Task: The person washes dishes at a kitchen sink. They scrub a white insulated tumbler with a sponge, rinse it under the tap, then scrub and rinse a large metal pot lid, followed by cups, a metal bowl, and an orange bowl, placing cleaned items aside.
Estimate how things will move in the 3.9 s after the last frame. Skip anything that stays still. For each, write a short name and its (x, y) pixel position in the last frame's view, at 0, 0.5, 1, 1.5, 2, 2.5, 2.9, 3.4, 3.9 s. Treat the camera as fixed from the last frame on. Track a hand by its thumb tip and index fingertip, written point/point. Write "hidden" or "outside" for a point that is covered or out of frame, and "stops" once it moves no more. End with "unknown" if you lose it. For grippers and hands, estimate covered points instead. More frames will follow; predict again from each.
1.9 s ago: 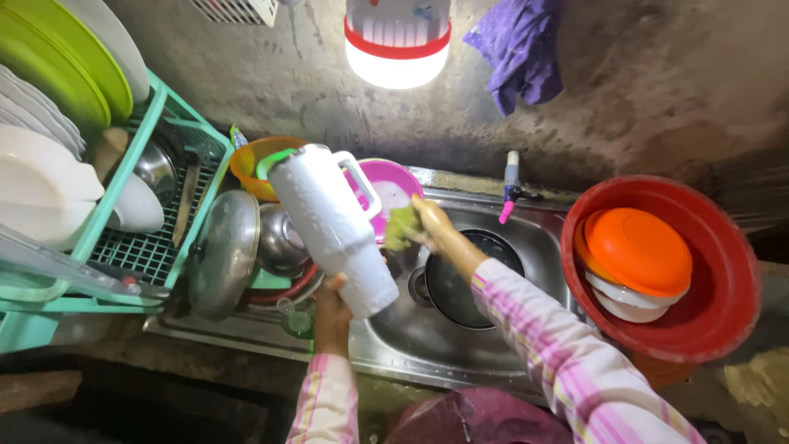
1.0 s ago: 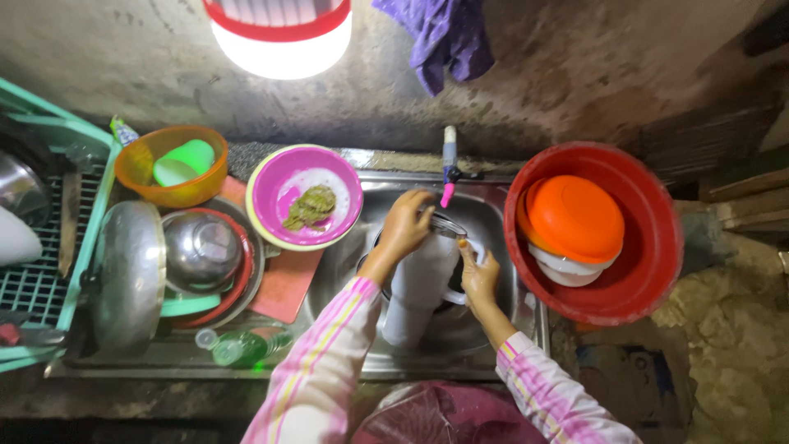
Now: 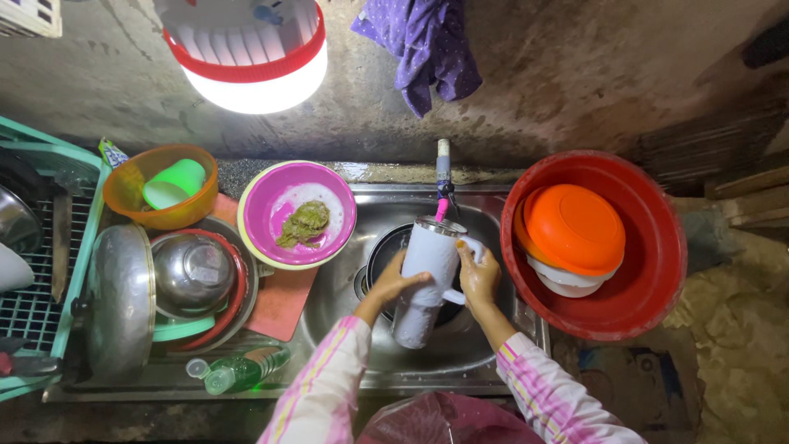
white insulated tumbler: (427, 281) (434, 280) (438, 285) (442, 286) (445, 284) (430, 261) (418, 242) (436, 257) (437, 303)
black cooking pot: (409, 274) (409, 274) (409, 274) (408, 276) (382, 299) (366, 300) stops
left hand: (432, 274)/(416, 243) (436, 282)/(429, 251) (436, 274)/(436, 251) (379, 295)/(366, 281) (344, 313)/(331, 301) (355, 277)/(344, 260) (415, 231)/(402, 224) (419, 238)/(417, 233) (423, 256)/(426, 252)
right hand: (460, 244)/(466, 247) (465, 246)/(468, 246) (459, 247)/(466, 254) (459, 250)/(472, 259) (454, 255)/(470, 264) (424, 250)/(438, 248) (416, 235)/(427, 236) (432, 271)/(450, 281) (434, 244)/(438, 251)

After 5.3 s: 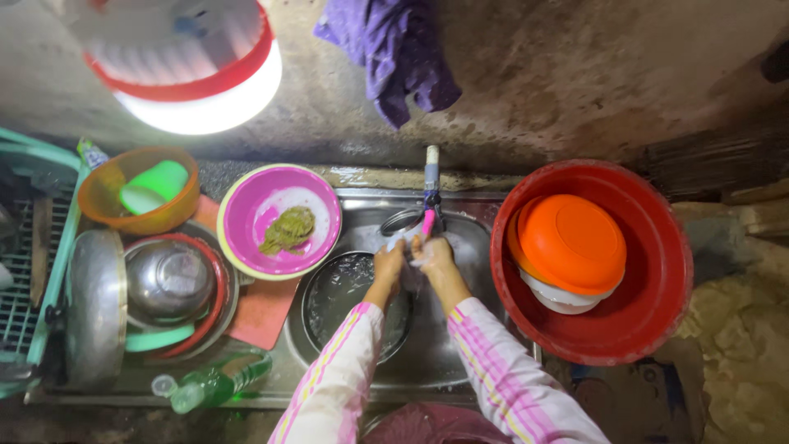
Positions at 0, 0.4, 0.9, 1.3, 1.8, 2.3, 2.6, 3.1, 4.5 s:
white insulated tumbler: (408, 239) (421, 251) (425, 267) (434, 278) (435, 279) (437, 284) (436, 280) (437, 279) (438, 294)
left hand: (406, 231)/(404, 239) (425, 241)/(424, 253) (417, 263)/(415, 265) (414, 260)/(410, 262) (407, 259)/(404, 260) (405, 261)/(406, 260) (407, 261)/(404, 262) (411, 267)/(409, 267) (412, 274)/(415, 267)
right hand: (419, 224)/(414, 219) (432, 242)/(427, 239) (435, 265)/(448, 250) (429, 276)/(456, 245) (427, 296)/(460, 250) (428, 299)/(457, 249) (440, 243)/(456, 217) (454, 218)/(453, 202) (419, 261)/(426, 251)

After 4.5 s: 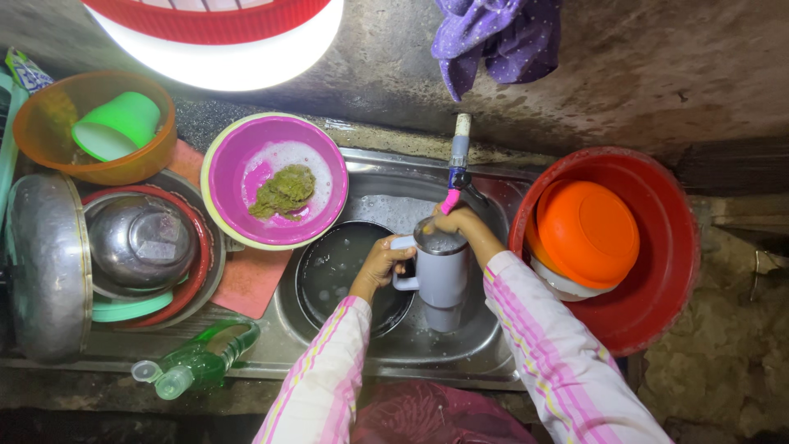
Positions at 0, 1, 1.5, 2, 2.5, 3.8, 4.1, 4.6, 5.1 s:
white insulated tumbler: (440, 270) (434, 245) (412, 207) (382, 203) (454, 250) (429, 246) (419, 250) (389, 224) (409, 251)
left hand: (416, 248)/(418, 240) (389, 207)/(391, 213) (361, 198)/(365, 196) (345, 215)/(341, 210) (405, 203)/(428, 213) (419, 194)/(422, 190) (391, 208)/(420, 214) (358, 223)/(402, 220) (382, 215)/(401, 214)
right hand: (423, 234)/(430, 224) (416, 225)/(438, 193) (464, 208)/(456, 219) (435, 199)/(413, 206) (474, 275)/(450, 275) (475, 226)/(467, 233) (461, 223)/(451, 228) (421, 180)/(420, 175) (461, 200)/(449, 201)

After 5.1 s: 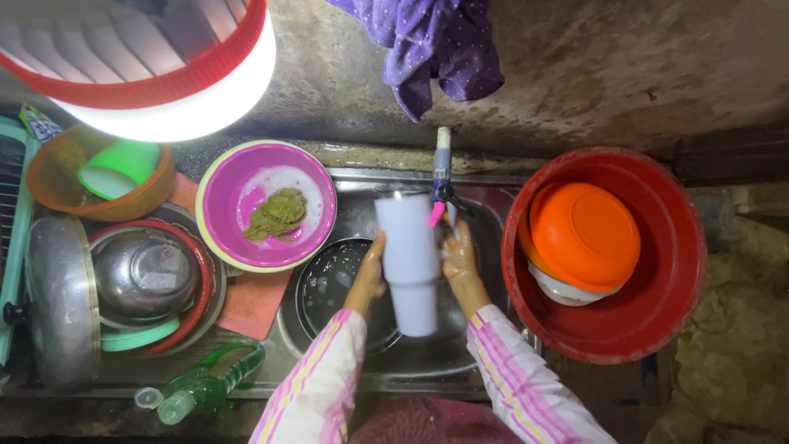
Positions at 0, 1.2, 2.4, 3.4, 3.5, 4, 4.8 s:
white insulated tumbler: (409, 261) (364, 203) (424, 291) (443, 276) (444, 276) (445, 278) (459, 277)
left hand: (380, 227)/(401, 225) (377, 224)/(343, 201) (406, 255)/(412, 237) (433, 260)/(433, 227) (434, 261)/(435, 227) (434, 266)/(438, 231) (419, 233)/(432, 237)
right hand: (457, 208)/(446, 209) (425, 218)/(400, 221) (443, 290)/(455, 275) (522, 317)/(530, 291) (521, 318)/(532, 291) (504, 315)/(537, 282) (441, 303)/(485, 259)

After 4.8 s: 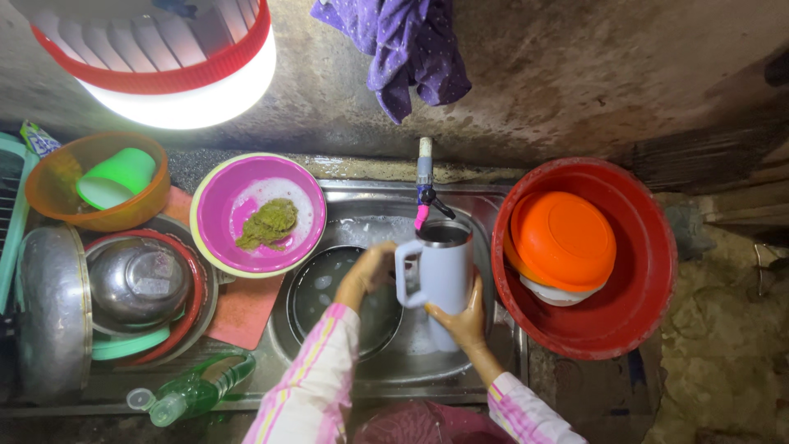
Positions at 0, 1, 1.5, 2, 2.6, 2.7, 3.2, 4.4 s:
white insulated tumbler: (445, 281) (436, 275) (426, 287) (418, 275) (408, 267) (420, 274) (425, 283) (434, 296)
left hand: (405, 240)/(418, 246) (411, 241)/(421, 231) (431, 249)/(439, 235) (386, 233)/(379, 218) (367, 221)/(384, 221) (381, 218)/(400, 226) (384, 239)/(408, 246) (427, 280)/(437, 260)
right hand: (428, 308)/(468, 263) (414, 304)/(465, 268) (416, 315)/(452, 268) (407, 257)/(414, 239) (411, 229)/(410, 235) (427, 232)/(418, 238) (444, 241)/(426, 247) (457, 267)/(456, 266)

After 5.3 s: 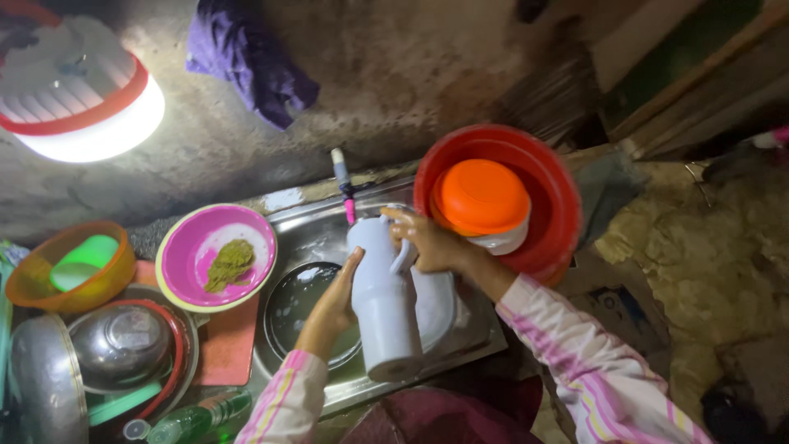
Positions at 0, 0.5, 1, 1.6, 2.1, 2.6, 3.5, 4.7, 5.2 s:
white insulated tumbler: (385, 296) (465, 159) (464, 164) (480, 160) stops
left hand: (357, 250)/(380, 261) (408, 235)/(405, 231) (418, 235)/(418, 230) (391, 212)/(351, 165) (390, 326)/(313, 242) (273, 323)/(193, 245) (231, 312)/(169, 288) (266, 318)/(244, 308) (21, 383)/outside
right hand: (409, 259)/(402, 244) (498, 179)/(510, 169) (474, 175)/(495, 155) (460, 186)/(471, 134) (402, 323)/(399, 197) (296, 302)/(264, 195) (228, 315)/(208, 260) (267, 310)/(252, 272) (303, 316)/(297, 292)

